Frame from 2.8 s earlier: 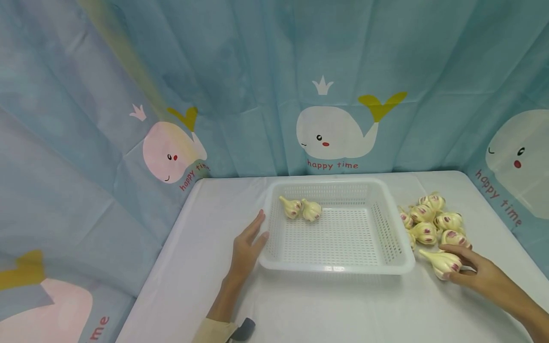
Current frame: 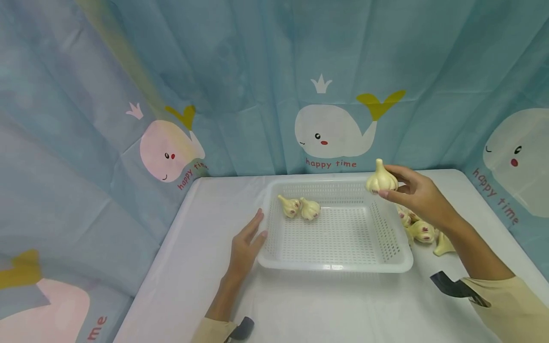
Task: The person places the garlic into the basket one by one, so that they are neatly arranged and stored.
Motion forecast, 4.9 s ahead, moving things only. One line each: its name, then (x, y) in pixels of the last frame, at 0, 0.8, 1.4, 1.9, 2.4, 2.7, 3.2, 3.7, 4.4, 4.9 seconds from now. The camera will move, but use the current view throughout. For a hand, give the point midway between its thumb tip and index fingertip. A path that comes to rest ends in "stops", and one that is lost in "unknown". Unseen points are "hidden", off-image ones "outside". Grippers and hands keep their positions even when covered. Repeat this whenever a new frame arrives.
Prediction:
garlic bulb: (381, 180) (354, 171) (338, 178) (332, 191) (329, 201) (329, 203) stops
right hand: (379, 180) (350, 170) (333, 178) (326, 190) (324, 202) (325, 206) (326, 208) (326, 205) (329, 195) (335, 187)

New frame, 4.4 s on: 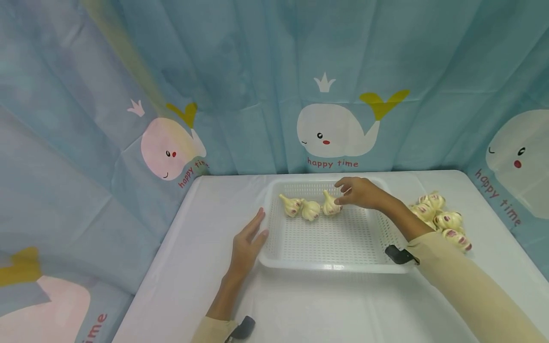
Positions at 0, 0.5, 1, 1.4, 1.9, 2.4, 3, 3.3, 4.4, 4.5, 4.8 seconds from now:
garlic bulb: (457, 240) (457, 240) (457, 240) (457, 240) (457, 240) (457, 240) (457, 240) (457, 243) (470, 248) stops
right hand: (331, 195) (337, 187) (356, 184) (377, 191) (406, 202) (434, 213) (450, 227) (452, 233) (465, 245) stops

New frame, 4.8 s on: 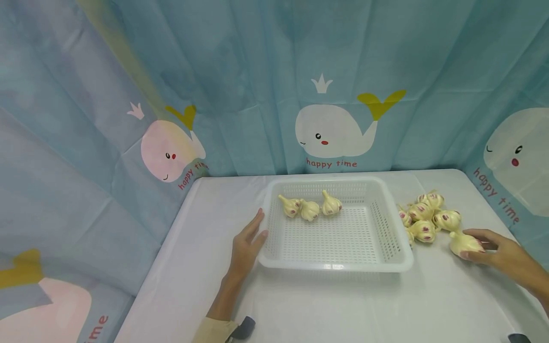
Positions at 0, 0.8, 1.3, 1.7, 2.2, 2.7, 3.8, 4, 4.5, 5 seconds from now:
garlic bulb: (466, 244) (455, 233) (439, 223) (425, 214) (411, 205) (396, 192) (366, 174) (362, 174) (356, 180) (351, 188)
right hand: (463, 242) (456, 230) (439, 220) (426, 212) (411, 203) (396, 190) (364, 171) (358, 171) (350, 176) (345, 187)

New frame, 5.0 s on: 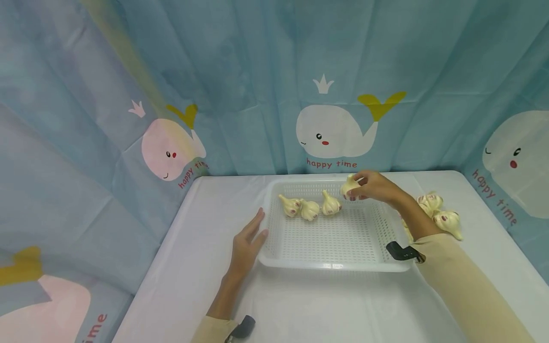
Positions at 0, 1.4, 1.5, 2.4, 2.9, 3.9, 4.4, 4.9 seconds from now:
garlic bulb: (352, 189) (349, 206) (349, 206) (350, 213) stops
right hand: (345, 187) (347, 208) (346, 208) (348, 203) (349, 198) (375, 187) (403, 193) (427, 200)

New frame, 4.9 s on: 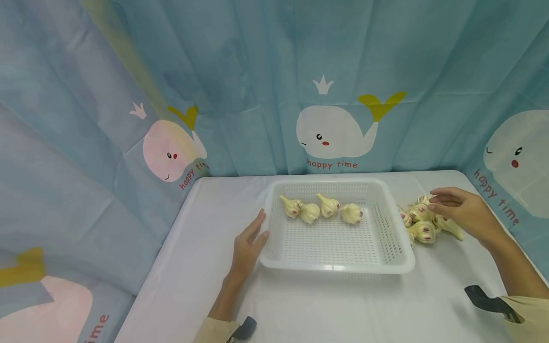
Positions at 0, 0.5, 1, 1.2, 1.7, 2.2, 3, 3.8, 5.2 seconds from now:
garlic bulb: (448, 225) (448, 225) (448, 225) (448, 222) (450, 221) (453, 223) (457, 227) (459, 221) (419, 195)
right hand: (428, 200) (447, 205) (452, 211) (452, 215) (463, 217) (461, 217) (456, 227) (458, 221) (415, 192)

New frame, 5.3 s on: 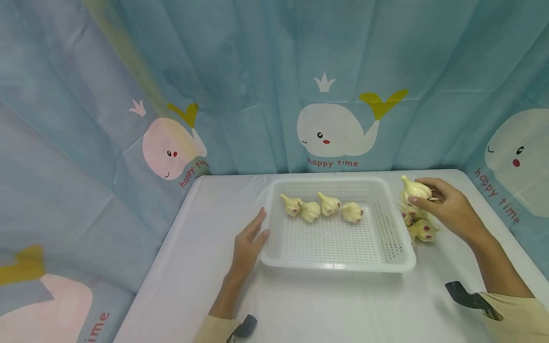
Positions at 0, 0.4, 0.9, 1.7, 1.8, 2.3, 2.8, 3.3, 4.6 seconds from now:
garlic bulb: (417, 191) (400, 186) (380, 178) (349, 179) (347, 181) (329, 190) (313, 199) (300, 206) (291, 221)
right hand: (413, 190) (398, 183) (376, 176) (342, 178) (339, 180) (321, 189) (305, 200) (294, 208) (287, 221)

